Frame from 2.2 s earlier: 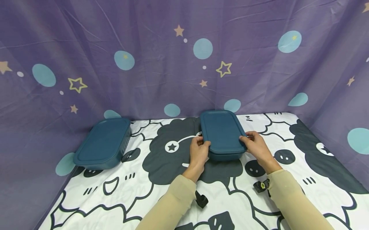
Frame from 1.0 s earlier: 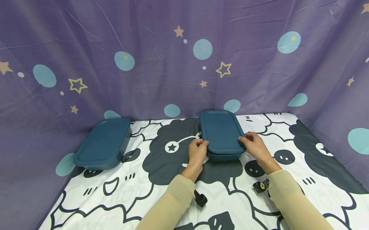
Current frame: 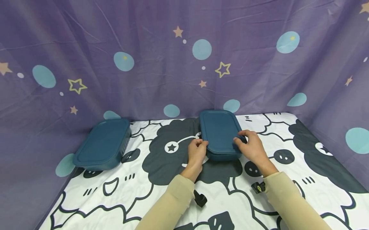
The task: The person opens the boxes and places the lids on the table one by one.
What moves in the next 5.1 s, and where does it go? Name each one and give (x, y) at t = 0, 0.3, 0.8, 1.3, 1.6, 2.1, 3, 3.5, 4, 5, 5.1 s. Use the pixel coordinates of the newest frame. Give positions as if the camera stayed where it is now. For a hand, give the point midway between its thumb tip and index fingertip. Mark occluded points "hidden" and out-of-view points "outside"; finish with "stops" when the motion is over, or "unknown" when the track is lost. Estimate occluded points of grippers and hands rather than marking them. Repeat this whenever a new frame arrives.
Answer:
right hand: (233, 136) (231, 138) (226, 139) (221, 144) (218, 146) (215, 150) stops

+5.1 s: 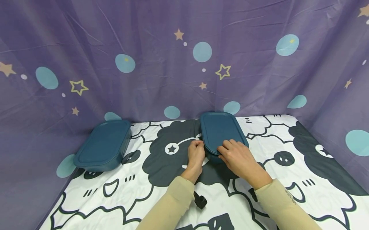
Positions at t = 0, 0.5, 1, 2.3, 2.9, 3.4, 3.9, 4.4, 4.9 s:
dark teal plastic lid: (223, 133) (223, 133) (223, 133) (225, 129) (225, 128) (226, 126) (227, 125) (228, 124) (229, 122)
right hand: (215, 154) (216, 154) (217, 154) (223, 148) (225, 147) (225, 146) (227, 144) (230, 143) (232, 142)

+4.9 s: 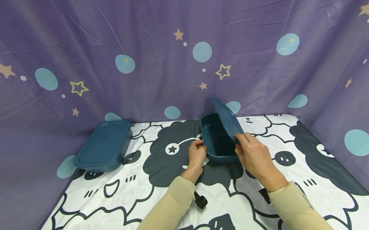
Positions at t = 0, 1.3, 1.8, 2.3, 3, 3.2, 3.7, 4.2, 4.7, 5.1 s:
dark teal plastic lid: (229, 122) (234, 119) (237, 118) (239, 118) (241, 118) (241, 119) (242, 119) (245, 119) stops
right hand: (233, 142) (240, 137) (242, 137) (245, 136) (248, 136) (249, 136) (251, 137) (253, 137) stops

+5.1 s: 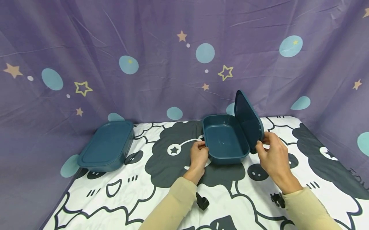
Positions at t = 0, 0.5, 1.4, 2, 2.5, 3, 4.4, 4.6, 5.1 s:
dark teal plastic lid: (249, 121) (249, 122) (249, 124) (249, 125) (248, 126) stops

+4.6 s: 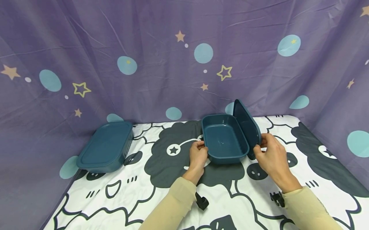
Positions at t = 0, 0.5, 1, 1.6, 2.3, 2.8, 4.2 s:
dark teal plastic lid: (247, 128) (248, 128) (248, 128) (250, 128) (252, 128) (253, 129) (258, 130)
right hand: (255, 141) (256, 141) (257, 138) (259, 137) (263, 136) (265, 135) (274, 135)

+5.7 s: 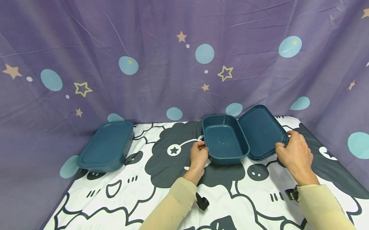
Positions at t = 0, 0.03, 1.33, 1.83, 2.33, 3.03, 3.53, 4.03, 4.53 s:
dark teal plastic lid: (262, 132) (262, 132) (264, 134) (265, 135) (265, 136) (265, 137) stops
right hand: (282, 138) (282, 138) (285, 141) (286, 142) (286, 143) (288, 148) (287, 150) (287, 152) (288, 153)

